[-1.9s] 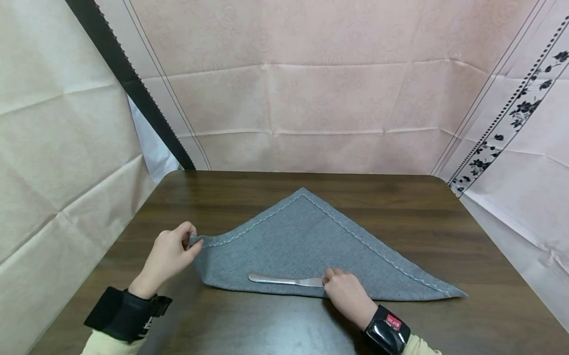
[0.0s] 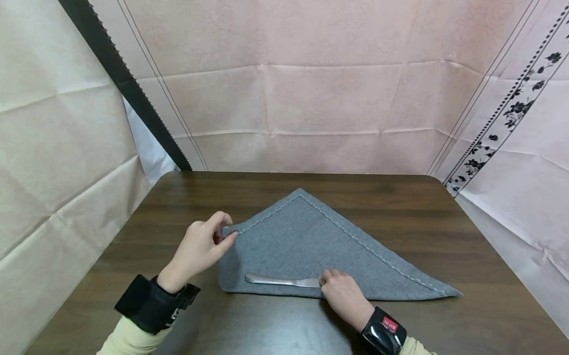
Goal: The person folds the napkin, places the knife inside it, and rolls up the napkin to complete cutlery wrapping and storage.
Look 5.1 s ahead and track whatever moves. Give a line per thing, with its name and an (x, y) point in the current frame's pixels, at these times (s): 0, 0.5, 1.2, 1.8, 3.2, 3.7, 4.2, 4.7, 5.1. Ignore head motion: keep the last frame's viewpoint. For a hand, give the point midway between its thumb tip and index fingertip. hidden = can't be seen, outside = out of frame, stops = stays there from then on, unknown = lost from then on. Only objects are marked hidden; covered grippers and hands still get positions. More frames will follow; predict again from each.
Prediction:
left hand: (231, 232) (245, 232) (264, 236) (279, 237) (253, 270) (248, 279) (244, 282) (249, 289) (269, 252)
right hand: (322, 283) (321, 282) (322, 282) (319, 273) (302, 246) (322, 256) (337, 282) (337, 293) (333, 296)

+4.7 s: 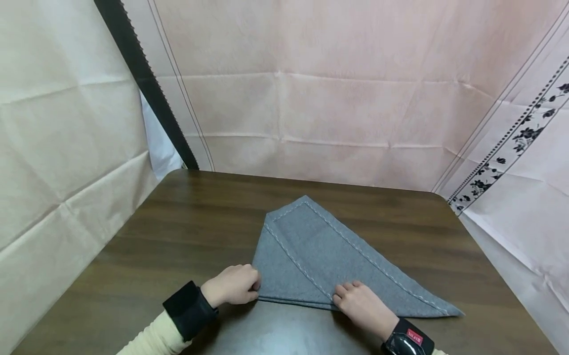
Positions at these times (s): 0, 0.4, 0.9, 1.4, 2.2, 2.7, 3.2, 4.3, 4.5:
left hand: (252, 293) (274, 256) (273, 240) unknown
right hand: (341, 303) (336, 305) (335, 302) (336, 301) (383, 304) (431, 309) (444, 315) (442, 297) (438, 294)

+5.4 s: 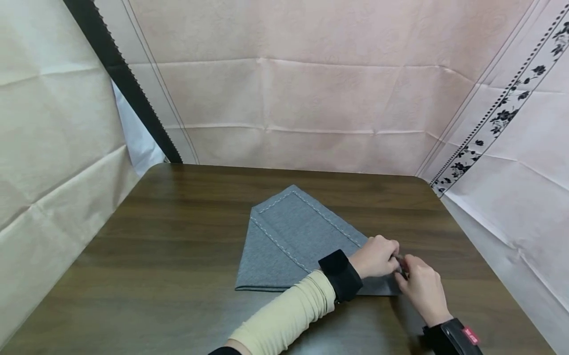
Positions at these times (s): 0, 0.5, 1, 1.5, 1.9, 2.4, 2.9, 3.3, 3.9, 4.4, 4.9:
gray cloth napkin with white stitching: (305, 247) (302, 245) (299, 245) (298, 246) (296, 246) stops
left hand: (390, 259) (368, 246) (341, 238) (310, 237) (289, 237) (266, 238) (249, 245) (243, 263) (239, 278) (245, 288) (251, 285)
right hand: (399, 272) (394, 275) (380, 274) (366, 276) (356, 278) (347, 283) (344, 288) (343, 292) (329, 254) (319, 233) (321, 230)

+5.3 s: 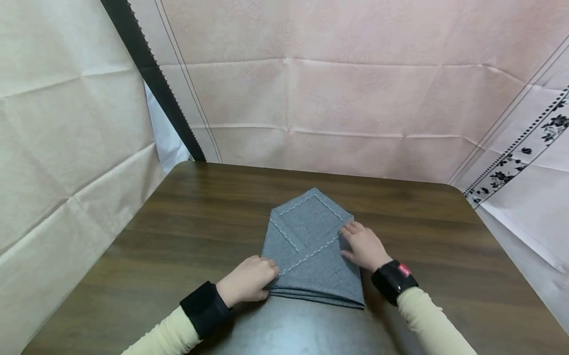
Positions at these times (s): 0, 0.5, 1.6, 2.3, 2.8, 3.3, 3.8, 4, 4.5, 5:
left hand: (267, 286) (268, 291) (269, 273) (265, 271) (266, 261) (267, 262) (267, 256) (271, 253) (273, 261) (272, 269)
right hand: (337, 244) (333, 302) (340, 288) (343, 282) (344, 271) (345, 267) (346, 267) (349, 265) (346, 270) (345, 271)

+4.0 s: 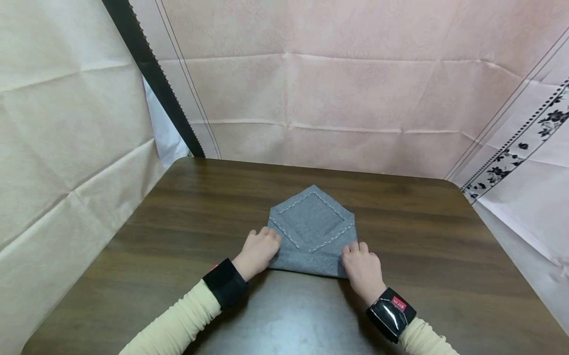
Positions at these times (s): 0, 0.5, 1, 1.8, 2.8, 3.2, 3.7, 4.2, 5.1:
left hand: (270, 248) (273, 256) (272, 264) (266, 272) (270, 265) (270, 263) (270, 260) (267, 258) (267, 253)
right hand: (348, 259) (344, 265) (344, 265) (347, 287) (350, 284) (348, 275) (349, 268) stops

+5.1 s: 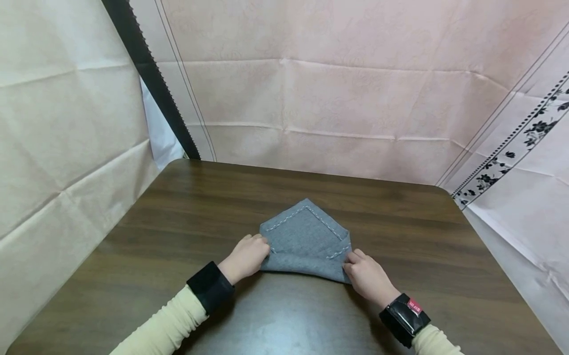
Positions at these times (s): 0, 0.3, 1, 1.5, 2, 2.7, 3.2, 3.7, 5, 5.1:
gray cloth napkin with white stitching: (305, 244) (305, 244) (304, 248) (305, 252) (304, 249) (305, 244) (305, 242) (304, 242) (308, 255) (308, 255)
left hand: (260, 255) (260, 267) (255, 268) (258, 262) (259, 254) (259, 244) (258, 242) (255, 254) (260, 256) (261, 254)
right hand: (343, 269) (344, 275) (347, 281) (347, 277) (348, 268) (347, 255) (347, 253) (348, 258) (353, 264) (353, 262)

